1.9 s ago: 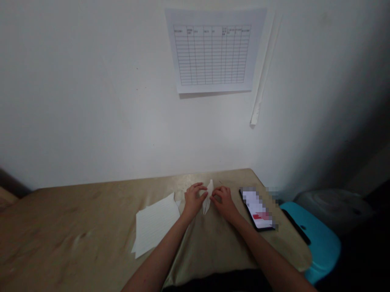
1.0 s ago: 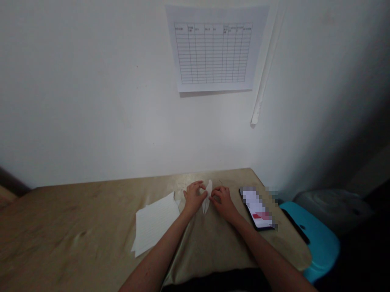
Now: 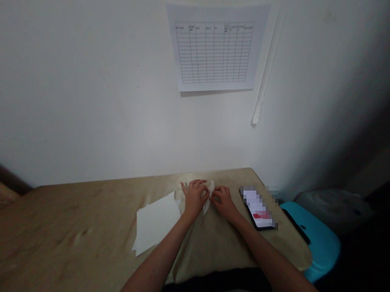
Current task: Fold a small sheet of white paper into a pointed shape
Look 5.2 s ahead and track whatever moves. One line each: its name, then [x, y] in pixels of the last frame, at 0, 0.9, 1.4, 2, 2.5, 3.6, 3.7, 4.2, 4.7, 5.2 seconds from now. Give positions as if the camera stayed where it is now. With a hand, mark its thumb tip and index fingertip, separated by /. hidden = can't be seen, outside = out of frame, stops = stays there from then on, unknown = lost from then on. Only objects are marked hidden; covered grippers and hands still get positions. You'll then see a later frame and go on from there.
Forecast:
right hand: [211, 198]/[210, 199] [212, 196]/[212, 197] [213, 196]/[213, 197] [215, 194]/[213, 195] [217, 189]/[220, 186] [215, 194]/[215, 194] stops

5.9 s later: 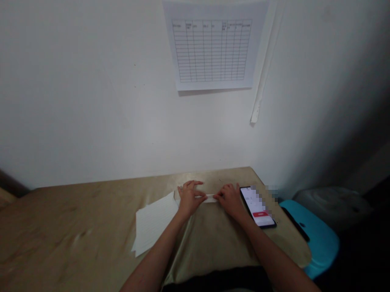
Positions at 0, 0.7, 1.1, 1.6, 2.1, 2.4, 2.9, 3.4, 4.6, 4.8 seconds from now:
small folded white paper: [210, 198] [210, 197] [210, 196] [209, 194] [209, 196] [211, 199] [210, 198] [209, 196] [210, 186] [214, 188]
left hand: [206, 198]/[206, 198] [204, 196]/[204, 196] [202, 194]/[200, 195] [198, 193]/[199, 193] [205, 195]/[204, 195] [208, 199]/[207, 198] unknown
right hand: [216, 194]/[217, 198] [219, 194]/[218, 197] [218, 194]/[218, 197] [221, 192]/[220, 195] [214, 194]/[214, 196] [212, 196]/[215, 199] [216, 195]/[216, 198] [217, 194]/[218, 198] [223, 188]/[222, 181] [217, 195]/[215, 186]

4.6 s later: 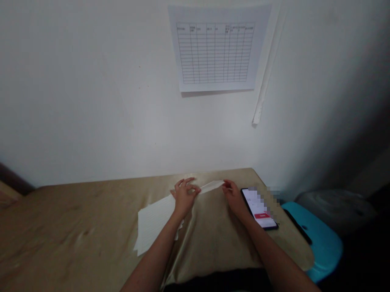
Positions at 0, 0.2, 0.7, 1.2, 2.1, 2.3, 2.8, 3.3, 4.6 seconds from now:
small folded white paper: [211, 187] [216, 189] [214, 189] [214, 192] [215, 191] [215, 191] [215, 192] [213, 196] [212, 201]
left hand: [199, 190]/[198, 191] [204, 193]/[204, 194] [208, 198]/[208, 200] [208, 194]/[209, 194] [211, 196]/[211, 195] [213, 197]/[213, 195] [211, 198]/[211, 196] [207, 198]/[208, 196] [211, 200]/[210, 200]
right hand: [224, 188]/[224, 182] [219, 196]/[216, 187] [216, 193]/[217, 191] [215, 194]/[214, 196] [213, 195]/[214, 199] [214, 194]/[215, 198] [217, 192]/[222, 189] [219, 195]/[218, 196] [212, 198]/[214, 199]

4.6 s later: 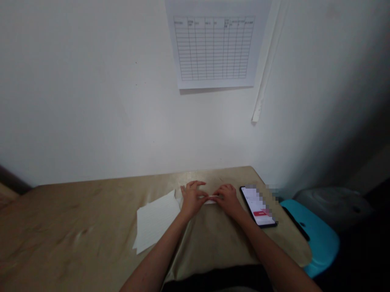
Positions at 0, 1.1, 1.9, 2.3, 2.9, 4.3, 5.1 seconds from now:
small folded white paper: [211, 200] [211, 198] [210, 196] [210, 195] [209, 198] [207, 191] [207, 191]
right hand: [211, 196]/[213, 197] [217, 193]/[219, 196] [221, 192]/[218, 195] [215, 196]/[213, 191] [215, 193]/[217, 196] [219, 192]/[216, 189] [214, 195]/[208, 190]

